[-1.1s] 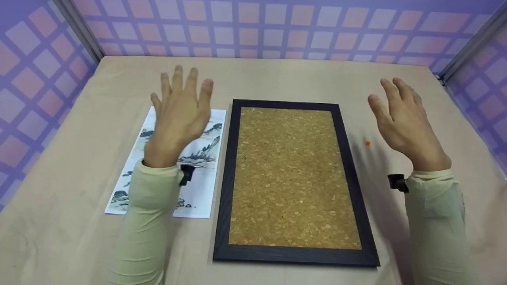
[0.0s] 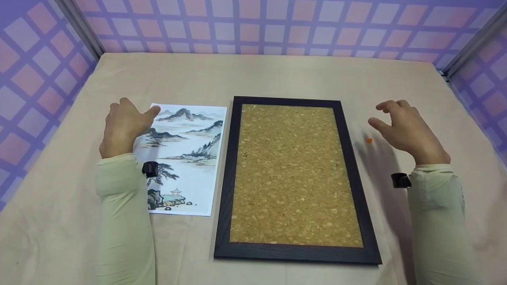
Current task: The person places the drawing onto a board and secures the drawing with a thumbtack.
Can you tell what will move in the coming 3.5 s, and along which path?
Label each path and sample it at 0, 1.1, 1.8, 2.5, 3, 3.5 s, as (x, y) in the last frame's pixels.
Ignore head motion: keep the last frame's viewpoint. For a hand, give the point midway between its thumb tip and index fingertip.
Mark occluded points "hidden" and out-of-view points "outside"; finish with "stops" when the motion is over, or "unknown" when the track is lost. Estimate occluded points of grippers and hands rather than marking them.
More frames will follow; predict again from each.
landscape drawing on white paper: (172, 156) (172, 155) (173, 156) (169, 147) (163, 130) (157, 109)
left hand: (140, 102) (151, 133) (149, 133) (130, 120) (117, 100) (105, 80)
right hand: (368, 112) (363, 133) (366, 140) (369, 133) (381, 112) (391, 100)

